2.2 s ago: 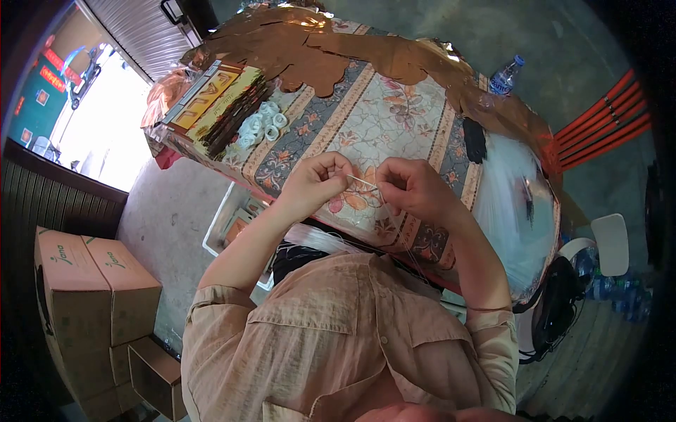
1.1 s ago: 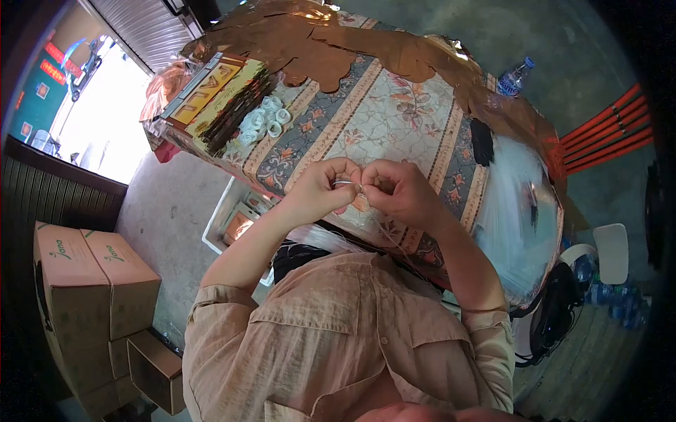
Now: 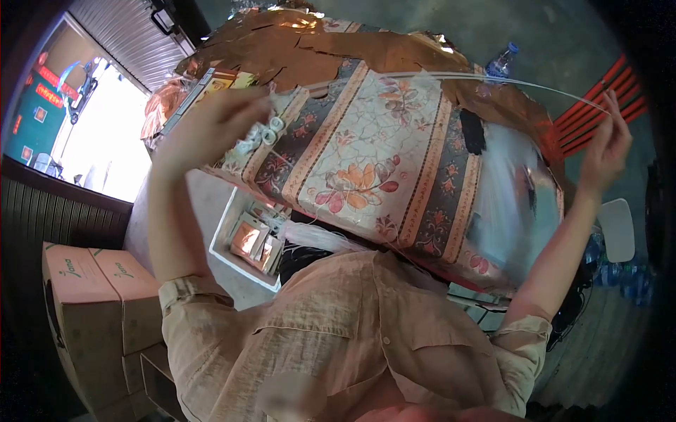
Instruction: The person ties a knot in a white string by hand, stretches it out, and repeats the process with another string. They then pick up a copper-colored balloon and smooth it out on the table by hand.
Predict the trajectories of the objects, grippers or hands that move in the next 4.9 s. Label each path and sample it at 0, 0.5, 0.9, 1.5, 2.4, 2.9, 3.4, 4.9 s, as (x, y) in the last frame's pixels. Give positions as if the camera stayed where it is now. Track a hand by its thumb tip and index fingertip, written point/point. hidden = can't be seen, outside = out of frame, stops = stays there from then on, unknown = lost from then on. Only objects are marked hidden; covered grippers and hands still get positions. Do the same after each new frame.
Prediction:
white string: (438, 76) (348, 37) (314, 97) (249, 208) (393, 202) (391, 200) (383, 184) (419, 188)
left hand: (267, 105)/(262, 119) (81, 116)/(97, 104) (82, 148)/(94, 156) (78, 148)/(85, 151) (385, 215)/(394, 185) (378, 213)/(394, 186) (375, 187)/(393, 166) (400, 203)/(400, 204)
right hand: (608, 119)/(610, 107) (606, 145)/(613, 137) (603, 171)/(603, 163) (456, 231)/(449, 227) (405, 205)/(396, 211) (397, 205)/(394, 214) (387, 195)/(382, 204) (431, 195)/(415, 195)

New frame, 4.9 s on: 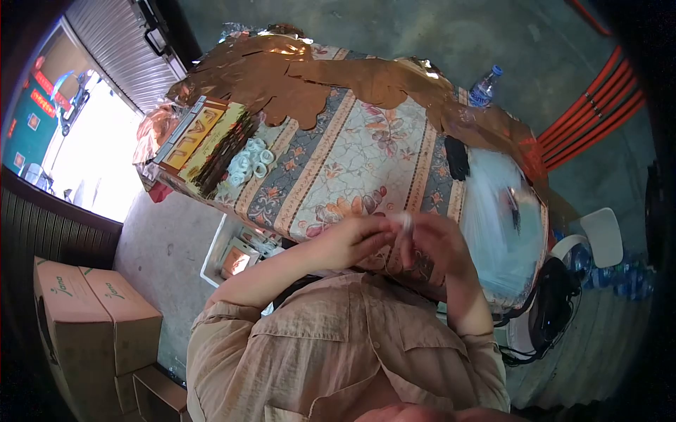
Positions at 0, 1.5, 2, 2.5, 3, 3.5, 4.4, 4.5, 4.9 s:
white string: (405, 224) (378, 229) (386, 226) (282, 179) (236, 180) (236, 180) hidden hidden hidden
white string: hidden hidden hidden hidden (345, 218) (338, 202) (419, 145) (383, 116) (341, 134)
left hand: (387, 238)/(387, 237) (368, 228)/(367, 230) (377, 233)/(386, 218) (273, 179)/(271, 177) (226, 180)/(223, 172) (283, 193)/(288, 173) (183, 176)/(184, 174) (128, 165)/(131, 152) (82, 180)/(93, 183)
right hand: (416, 231)/(401, 232) (384, 236)/(379, 240) (394, 224)/(381, 226) (405, 213)/(396, 202) (346, 222)/(350, 210) (345, 191)/(349, 197) (603, 169)/(610, 154) (608, 169)/(612, 155) (589, 171)/(591, 160)

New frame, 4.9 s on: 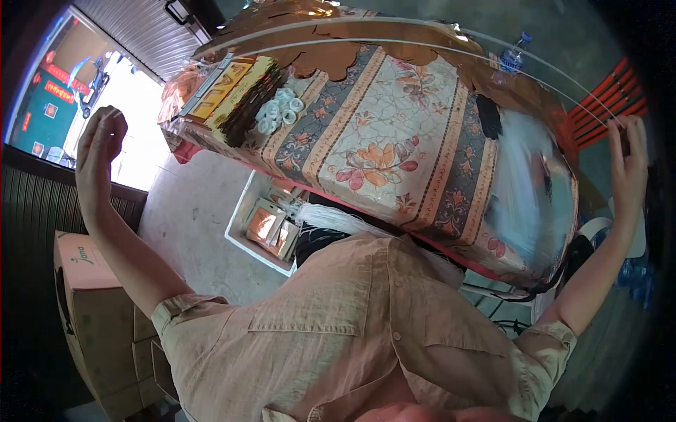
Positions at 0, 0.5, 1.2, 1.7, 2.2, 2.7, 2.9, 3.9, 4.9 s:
white string: (375, 30) (378, 93) (344, 121) (311, 114) (339, 204) (419, 214) (419, 212) (438, 203) (433, 207)
left hand: (104, 115)/(115, 118) (155, 131)/(163, 151) (117, 145)/(124, 159) (107, 132)/(117, 137) (128, 143)/(134, 148) (409, 218)/(418, 208) (410, 218)/(417, 206) (421, 218)/(424, 217) (419, 194)/(415, 196)
right hand: (618, 129)/(620, 118) (618, 142)/(616, 141) (615, 176)/(616, 180) (583, 179)/(597, 169) (509, 229)/(506, 215) (419, 221)/(420, 213) (420, 219)/(421, 222) (437, 212)/(426, 214) (435, 214)/(424, 216)

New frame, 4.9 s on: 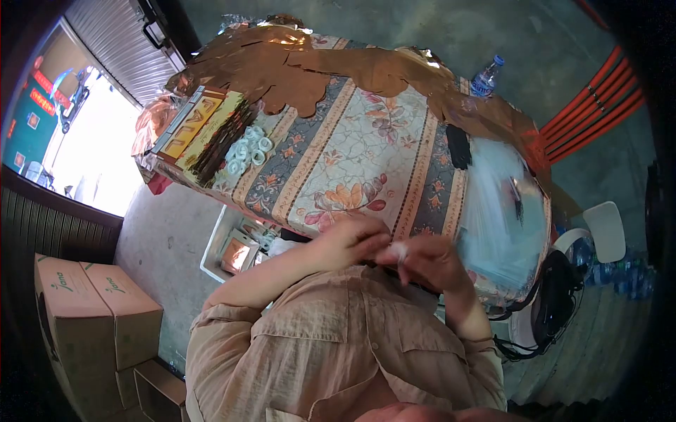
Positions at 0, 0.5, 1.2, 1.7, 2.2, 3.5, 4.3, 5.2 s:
white string: (399, 251) (395, 212) (399, 206) (389, 222) (382, 215) (361, 215) (219, 181) (222, 183)
left hand: (385, 239)/(382, 240) (383, 242)/(384, 240) (378, 234)/(385, 240) (376, 228)/(386, 217) (371, 226)/(372, 214) (351, 226)/(350, 213) (226, 172)/(223, 168) (311, 249)/(314, 242)
right hand: (402, 258)/(391, 260) (401, 225)/(389, 216) (399, 216)/(385, 210) (398, 227)/(385, 229) (390, 217)/(377, 224) (364, 217)/(363, 219) (394, 203)/(394, 197) (383, 212)/(381, 209)

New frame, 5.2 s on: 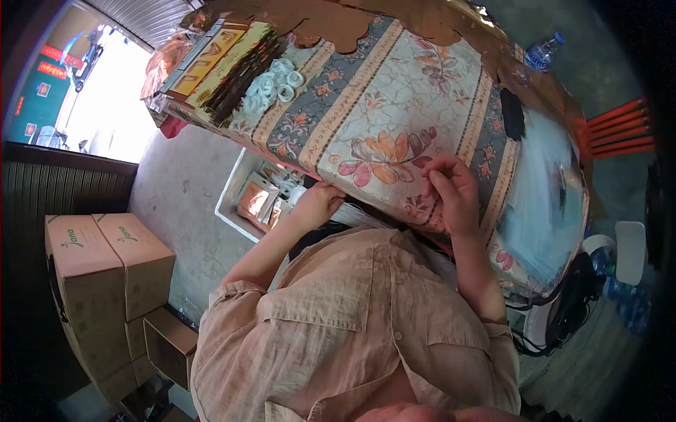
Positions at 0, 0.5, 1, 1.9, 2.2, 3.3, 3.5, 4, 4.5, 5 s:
white string: hidden hidden (348, 208) (356, 205) (351, 211) (355, 205) (355, 204) (356, 204) (376, 202) (537, 41)
left hand: (339, 202)/(343, 194) (349, 208)/(345, 205) (340, 205)/(340, 202) (349, 200)/(354, 190) (345, 211)/(342, 207) (353, 214)/(358, 205) (357, 213)/(360, 208) (359, 213)/(360, 210) (356, 218)/(361, 211) (541, 124)/(545, 86)
right hand: (433, 173)/(431, 169) (424, 179)/(421, 174) (411, 192)/(412, 187) (411, 193)/(413, 188) (390, 217)/(389, 208) (373, 212)/(376, 213) (375, 212)/(377, 212) (374, 212)/(377, 213) (396, 190)/(397, 194) unknown

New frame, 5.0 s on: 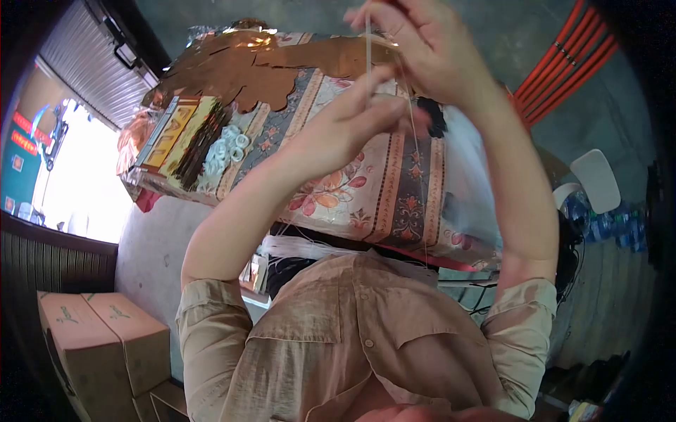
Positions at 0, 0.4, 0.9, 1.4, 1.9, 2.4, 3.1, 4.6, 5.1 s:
white string: (370, 53) (443, 45) (424, 10) (268, 139) (402, 161) (394, 164) (378, 175) (378, 160) (371, 164)
left hand: (396, 107)/(404, 79) (334, 72)/(311, 93) (189, 10)/(194, 18) (135, 28)/(147, 26) (391, 163)/(403, 148) (388, 173)/(388, 172) (367, 158)/(369, 160) (370, 169)/(374, 166) (356, 176)/(365, 171)

